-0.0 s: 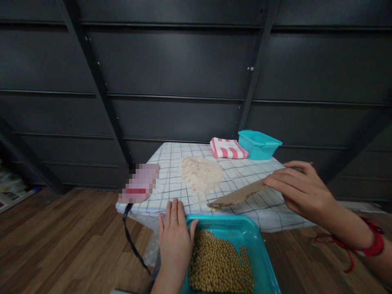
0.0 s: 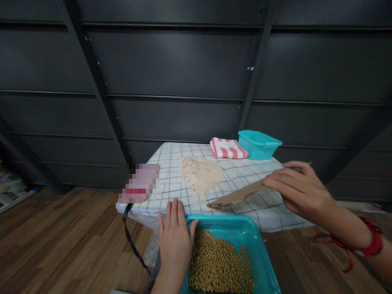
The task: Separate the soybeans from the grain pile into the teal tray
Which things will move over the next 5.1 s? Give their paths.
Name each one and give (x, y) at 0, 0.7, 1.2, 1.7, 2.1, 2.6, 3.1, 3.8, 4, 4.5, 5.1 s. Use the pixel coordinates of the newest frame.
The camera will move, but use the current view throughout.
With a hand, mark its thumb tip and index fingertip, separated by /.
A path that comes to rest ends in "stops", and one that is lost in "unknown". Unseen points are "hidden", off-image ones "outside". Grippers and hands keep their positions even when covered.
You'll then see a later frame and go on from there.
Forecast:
brown cardboard strip: (254, 189) (264, 193) (265, 196) (272, 198) (267, 196) (263, 190) (265, 198) (243, 177) (253, 186) (251, 186) (248, 182)
right hand: (282, 183)/(262, 185) (294, 185)/(275, 190) (294, 187)/(273, 192) (307, 194)/(280, 197) (298, 191)/(276, 195) (294, 186)/(271, 187) (293, 193)/(273, 196) (262, 176)/(244, 175) (278, 183)/(255, 185) (272, 187)/(254, 188) (269, 182)/(250, 182)

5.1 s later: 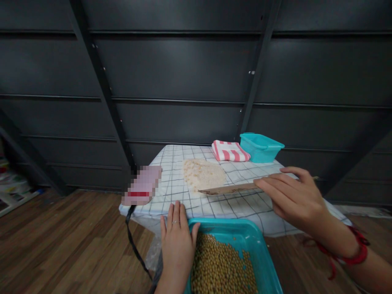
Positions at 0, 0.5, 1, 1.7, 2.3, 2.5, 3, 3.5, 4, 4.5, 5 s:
brown cardboard strip: (251, 186) (228, 150) (221, 153) (226, 152) (226, 154) (227, 156) (226, 158) (229, 158) (226, 156) (227, 157) (234, 155)
left hand: (196, 222)/(183, 205) (197, 220)/(185, 203) (201, 219)/(190, 205) stops
right hand: (273, 187)/(253, 186) (237, 146)/(226, 141) (223, 151)/(215, 147) (230, 149)/(219, 147) (232, 151)/(220, 148) (234, 150)/(223, 149) (233, 151)/(222, 150) (235, 150)/(223, 151) (229, 150)/(220, 151) (231, 150)/(221, 151) (240, 145)/(228, 145)

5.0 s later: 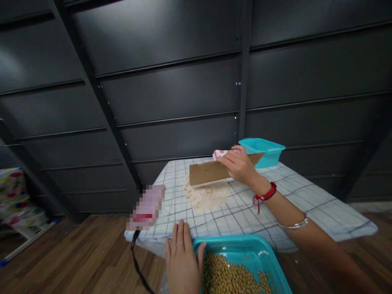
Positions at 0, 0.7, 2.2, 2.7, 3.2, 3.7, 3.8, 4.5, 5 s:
brown cardboard strip: (222, 170) (227, 181) (229, 185) (233, 190) (237, 195) (244, 195) (249, 192) (260, 192) (258, 197)
right hand: (226, 160)/(216, 161) (234, 175)/(224, 176) (242, 179)/(227, 181) (247, 184)/(235, 186) (252, 191)/(240, 194) (261, 190)/(249, 193) (262, 188)/(251, 189) (272, 185)/(260, 187) (273, 191)/(262, 192)

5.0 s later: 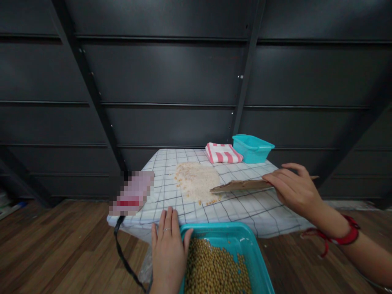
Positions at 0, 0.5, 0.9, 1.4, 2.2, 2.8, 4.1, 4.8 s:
brown cardboard strip: (257, 185) (261, 193) (262, 188) (265, 195) (261, 199) (265, 199) (267, 194) (262, 199)
right hand: (274, 179)/(262, 180) (281, 190)/(264, 190) (279, 183)/(265, 183) (285, 192)/(269, 193) (282, 193)/(263, 195) (287, 194)/(269, 198) (284, 189)/(267, 188) (283, 194)/(267, 196)

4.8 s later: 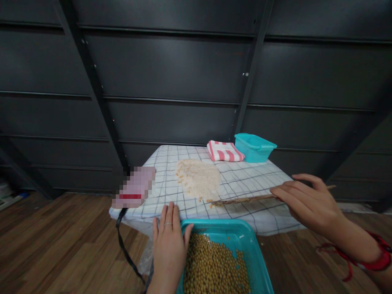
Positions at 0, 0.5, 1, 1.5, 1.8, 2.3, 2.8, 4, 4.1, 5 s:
brown cardboard strip: (265, 197) (269, 202) (272, 199) (270, 198) (267, 200) (268, 199) (271, 204) (273, 208) (273, 209) (252, 194)
right hand: (287, 193)/(270, 194) (293, 197)/(275, 199) (295, 195)/(276, 196) (292, 195)/(275, 196) (287, 196)/(271, 198) (291, 197)/(272, 197) (295, 208)/(278, 206) (296, 205)/(279, 207) (298, 208)/(280, 211) (265, 189)/(253, 191)

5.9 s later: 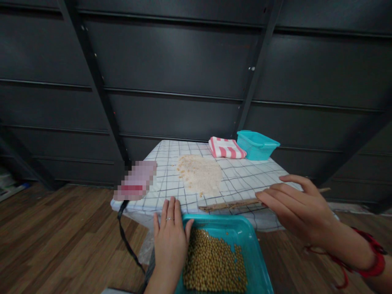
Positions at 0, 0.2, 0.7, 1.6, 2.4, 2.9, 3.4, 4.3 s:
brown cardboard strip: (256, 202) (258, 206) (267, 202) (244, 188) (245, 194) (244, 196) (253, 204) (226, 180)
right hand: (274, 200)/(258, 200) (280, 206)/(262, 208) (290, 199)/(271, 199) (249, 183)/(242, 183) (256, 195)/(246, 194) (262, 202)/(248, 202) (285, 211)/(261, 209) (235, 174)/(227, 174)

